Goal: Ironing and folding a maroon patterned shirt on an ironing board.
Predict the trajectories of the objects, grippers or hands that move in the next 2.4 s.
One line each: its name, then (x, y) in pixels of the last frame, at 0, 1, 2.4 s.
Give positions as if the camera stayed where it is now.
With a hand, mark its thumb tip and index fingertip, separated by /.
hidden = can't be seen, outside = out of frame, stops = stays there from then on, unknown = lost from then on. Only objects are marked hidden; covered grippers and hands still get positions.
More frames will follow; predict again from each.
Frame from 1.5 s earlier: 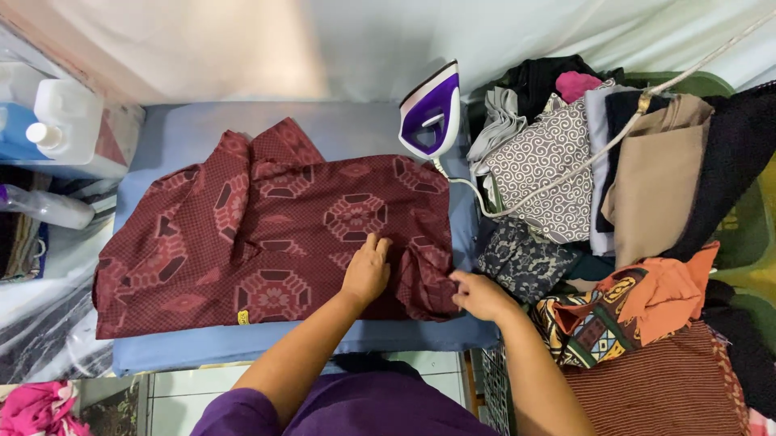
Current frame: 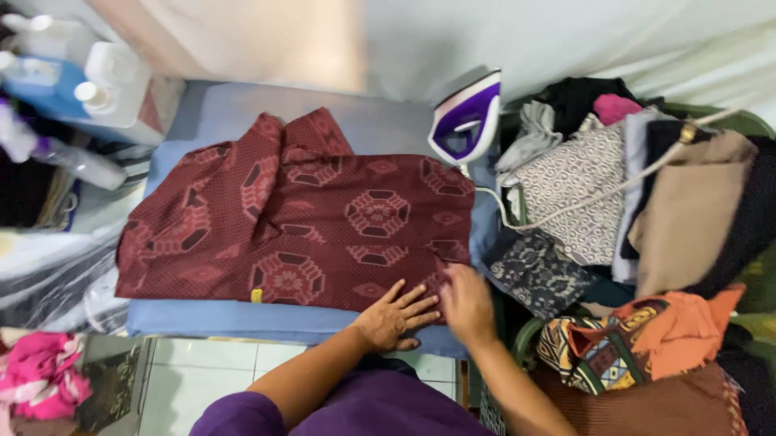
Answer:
left hand: (417, 344)/(436, 309) (148, 287)/(135, 285) (259, 290)/(245, 257)
right hand: (454, 280)/(458, 270) (358, 305)/(373, 274) (450, 164)/(478, 141)

